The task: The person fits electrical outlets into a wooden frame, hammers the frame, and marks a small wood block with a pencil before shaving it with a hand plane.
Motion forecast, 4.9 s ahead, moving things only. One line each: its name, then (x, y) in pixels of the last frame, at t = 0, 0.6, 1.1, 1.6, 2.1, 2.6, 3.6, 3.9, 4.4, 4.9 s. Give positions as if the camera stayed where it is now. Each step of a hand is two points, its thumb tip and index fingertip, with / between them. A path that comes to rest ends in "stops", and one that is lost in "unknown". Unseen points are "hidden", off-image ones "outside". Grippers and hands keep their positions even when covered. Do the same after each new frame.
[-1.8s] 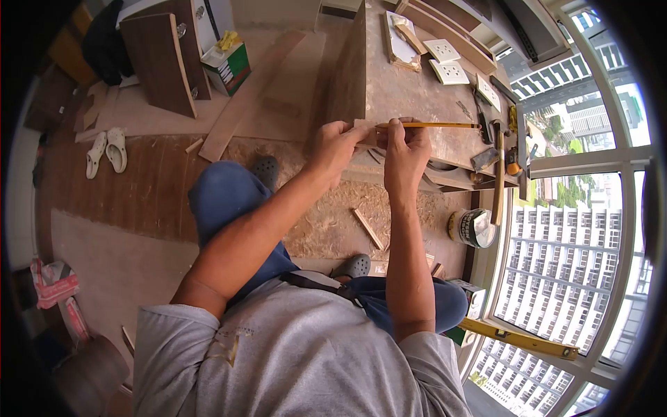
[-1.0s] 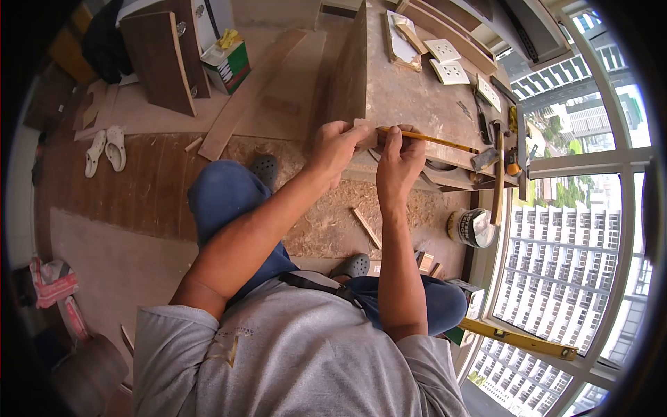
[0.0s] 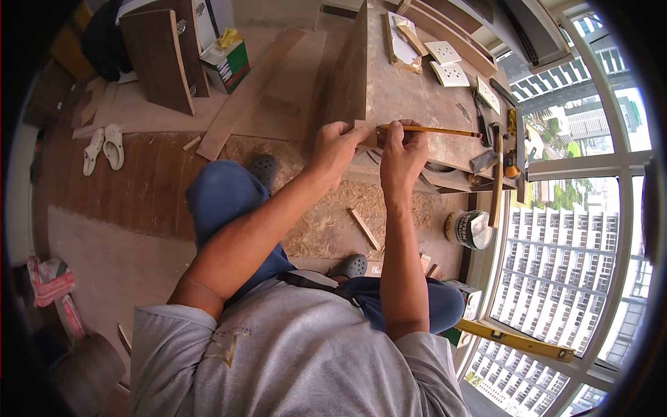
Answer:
yellow pencil: (431, 129) (430, 125) (430, 121) (430, 140) (454, 113) (434, 118) stops
small wood block: (366, 133) (366, 133) (367, 132) (366, 132) (361, 139) (360, 146) (378, 247) (380, 255) (367, 293) (387, 197)
wooden hand plane: (520, 168) (520, 168) (520, 168) (520, 168) (520, 168) (526, 176) (391, 242) (368, 224) (374, 259) (426, 248)
left hand: (367, 124)/(369, 132) (365, 124)/(367, 130) (367, 125)/(369, 130) (366, 125)/(365, 133) (357, 130)/(358, 136) (356, 134)/(360, 141) (366, 230)/(391, 217) (369, 249)/(387, 237) (363, 294)/(372, 288) (385, 197)/(390, 203)
right hand: (397, 120)/(396, 122) (396, 117)/(395, 120) (394, 117)/(396, 121) (391, 136)/(393, 140) (455, 141)/(460, 147) (545, 178)/(543, 178) (379, 277)/(367, 256) (360, 264)/(342, 247) (428, 263)/(378, 258) (442, 272)/(423, 252)

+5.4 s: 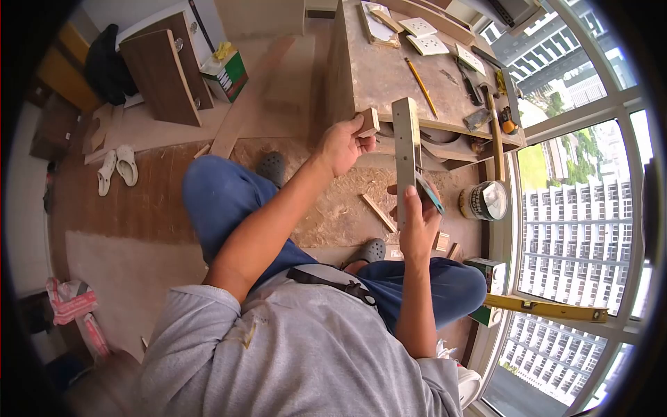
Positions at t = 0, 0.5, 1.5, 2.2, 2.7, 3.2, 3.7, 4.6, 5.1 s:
small wood block: (368, 122) (366, 123) (350, 116) (360, 112) (361, 112) (353, 114) (355, 113) (360, 114) (361, 112)
wooden hand plane: (409, 164) (395, 138) (369, 124) (444, 105) (381, 111) (361, 94) (363, 86) (368, 93) (371, 98)
left hand: (359, 113)/(371, 118) (358, 113)/(372, 113) (352, 99)/(362, 97) (355, 101)/(364, 104) (352, 101)/(365, 105) (354, 103)/(365, 102) (350, 105)/(366, 102) (354, 102)/(366, 102) (356, 103)/(365, 101)
right hand: (413, 183)/(404, 180) (399, 151)/(396, 155) (367, 150)/(377, 148) (439, 128)/(441, 147) (382, 132)/(390, 142) (365, 113)/(374, 119) (369, 104)/(374, 109) (374, 115)/(380, 116) (376, 125)/(381, 127)

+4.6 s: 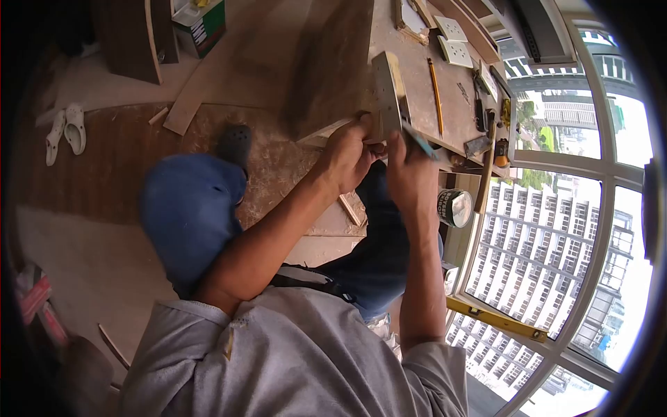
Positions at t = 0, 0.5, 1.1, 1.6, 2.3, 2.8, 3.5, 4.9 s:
small wood block: (372, 127) (374, 125) (373, 125) (370, 122) (364, 117) (362, 117) (360, 118) hidden
wooden hand plane: (392, 107) (396, 116) (390, 106) (389, 110) (404, 144) (375, 151) (374, 95) (375, 75)
left hand: (369, 111)/(383, 114) (371, 112)/(383, 113) (371, 100)/(383, 102) (374, 98)/(387, 102) (363, 106)/(367, 113) (364, 103)/(374, 100) (363, 101)/(370, 103) (372, 102)/(385, 103)
right hand: (395, 140)/(396, 137) (395, 154)/(395, 152) (393, 135)/(395, 133) (404, 134)/(404, 141) (400, 177)/(397, 177) (371, 171)/(378, 161) (377, 122)/(379, 121) (372, 118)/(379, 122)

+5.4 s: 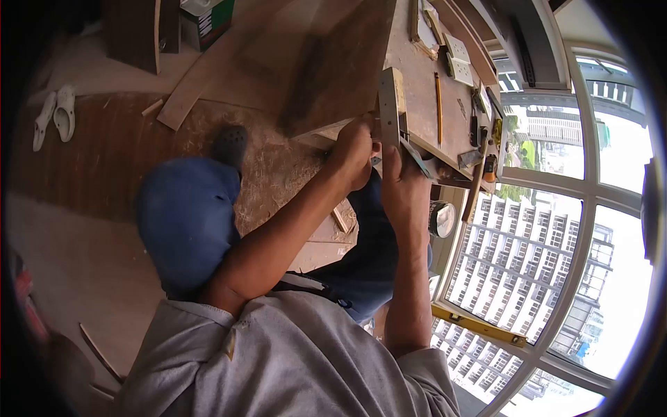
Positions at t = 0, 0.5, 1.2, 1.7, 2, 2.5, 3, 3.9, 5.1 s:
wooden hand plane: (394, 122) (392, 130) (392, 105) (393, 116) (396, 152) (391, 161) (394, 150) (435, 122) (389, 143)
left hand: (375, 112)/(389, 117) (379, 119)/(390, 119) (373, 116)/(384, 118) (375, 116)/(385, 118) (371, 109)/(383, 112) (373, 107)/(382, 111) (370, 107)/(380, 112) (376, 109)/(378, 121) (369, 93)/(376, 100)
right hand: (391, 148)/(392, 144) (391, 155)/(391, 153) (390, 142)/(390, 145) (389, 144)/(391, 145) (388, 178)/(392, 170) (387, 188)/(394, 175) (392, 167)/(394, 167) (433, 149)/(422, 160) (386, 159)/(387, 160)

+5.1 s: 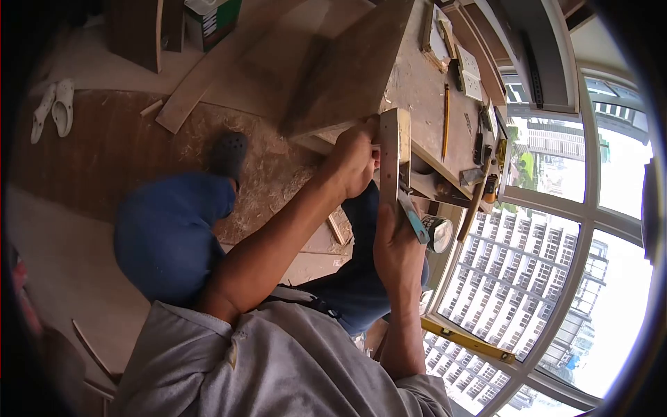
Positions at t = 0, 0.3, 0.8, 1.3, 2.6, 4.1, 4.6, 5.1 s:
wooden hand plane: (395, 172) (394, 133) (397, 156) (395, 164) (398, 145) (402, 122) (402, 131) (396, 119)
right hand: (391, 190)/(392, 188) (391, 167)/(392, 159) (394, 186)/(396, 185) (392, 192)/(394, 187) (388, 176)/(393, 171) (399, 150)/(398, 159) (396, 157)/(397, 160) (396, 149)/(399, 145)

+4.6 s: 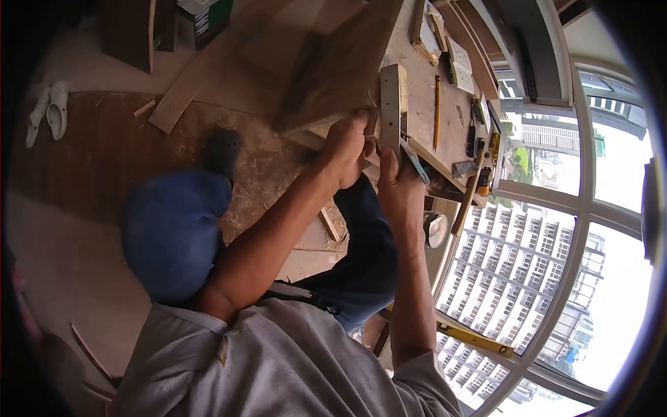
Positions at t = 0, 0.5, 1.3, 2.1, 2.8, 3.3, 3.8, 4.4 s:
wooden hand plane: (393, 124) (386, 113) (393, 111) (388, 127) (384, 157) (390, 123) (480, 171) (408, 153)
right hand: (387, 151)/(389, 154) (387, 142)/(390, 138) (387, 144)/(389, 149) (384, 148)/(387, 149) (381, 177)/(382, 174) (382, 144)/(384, 135) (488, 193)/(457, 191) (416, 170)/(389, 183)

